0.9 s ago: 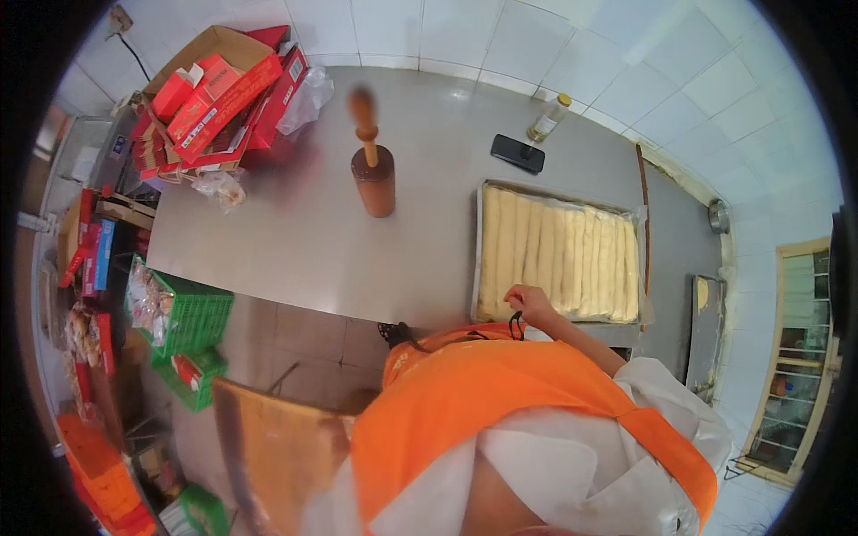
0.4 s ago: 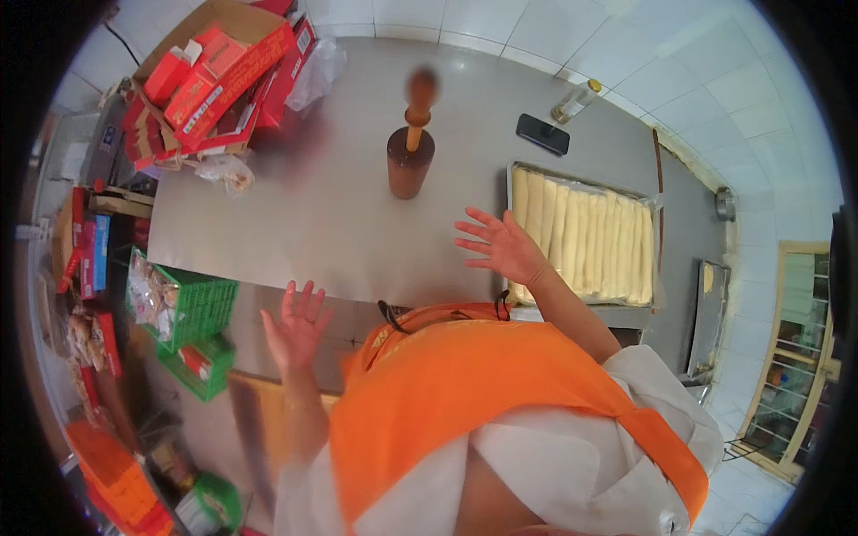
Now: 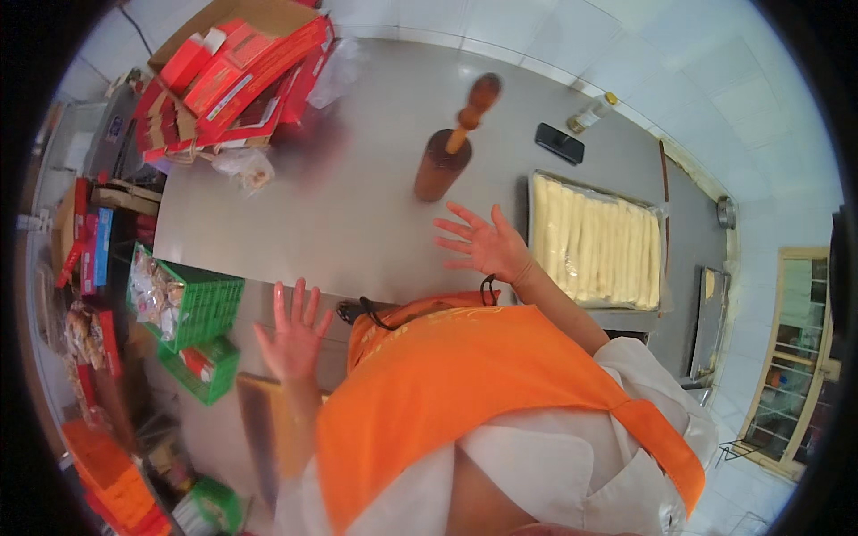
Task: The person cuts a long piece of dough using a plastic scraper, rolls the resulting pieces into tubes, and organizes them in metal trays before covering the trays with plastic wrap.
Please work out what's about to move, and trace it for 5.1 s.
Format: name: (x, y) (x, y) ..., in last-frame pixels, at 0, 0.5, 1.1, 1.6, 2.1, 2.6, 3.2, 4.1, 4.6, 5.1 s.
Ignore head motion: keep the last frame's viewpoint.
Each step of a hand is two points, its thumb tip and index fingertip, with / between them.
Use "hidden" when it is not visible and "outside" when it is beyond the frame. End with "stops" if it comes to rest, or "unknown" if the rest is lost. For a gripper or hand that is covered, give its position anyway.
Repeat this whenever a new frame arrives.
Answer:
clear glass bottle with label: (590, 114) (590, 114) (590, 114) (592, 114) (599, 136) (581, 247) (263, 273) (158, 391) (202, 480) (248, 490)
gold bottle cap: (611, 98) (611, 98) (611, 98) (616, 99) hidden hidden hidden hidden (148, 505) (171, 374)
left hand: (252, 318)/(279, 280) (200, 252)/(218, 222) (289, 304)/(286, 305) (332, 351)/(329, 354) (355, 335)/(353, 337) (435, 246)/(435, 224) (248, 309)/(221, 288) (181, 434)/(184, 414) (243, 493)/(219, 463) (301, 493)/(277, 470)
right hand: (499, 201)/(450, 206) (295, 204)/(289, 206) (518, 226)/(522, 230) (593, 102)/(609, 98) (614, 123)/(625, 121) (633, 221)/(634, 229) (291, 193)/(309, 208) (113, 386)/(120, 378) (158, 473)/(161, 493) (213, 487)/(214, 498)

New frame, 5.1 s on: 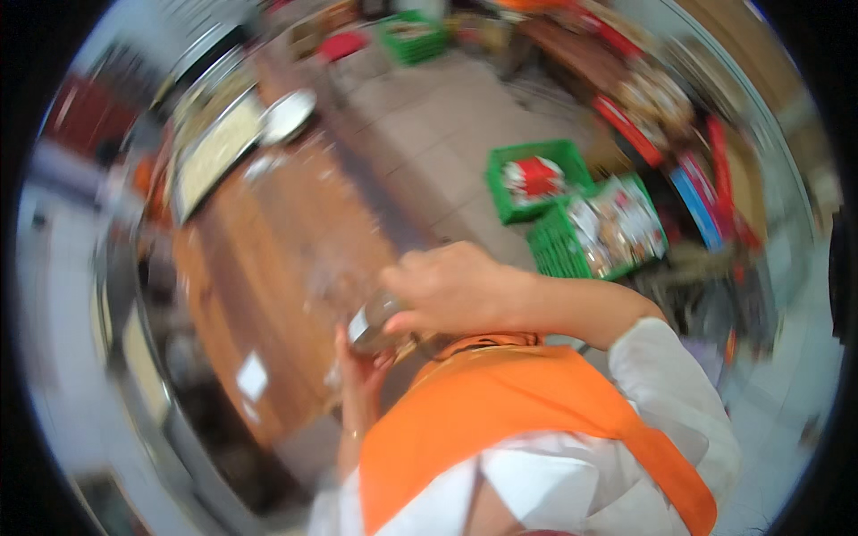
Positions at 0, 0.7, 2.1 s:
clear glass bottle with label: (375, 323) (494, 255) (541, 58)
gold bottle cap: (546, 372) (571, 405) hidden
left hand: (335, 324)/(374, 321) (475, 240)/(494, 265) (439, 100)/(495, 95)
right hand: (406, 332)/(393, 297) (552, 407)/(567, 401) (528, 91)/(511, 50)

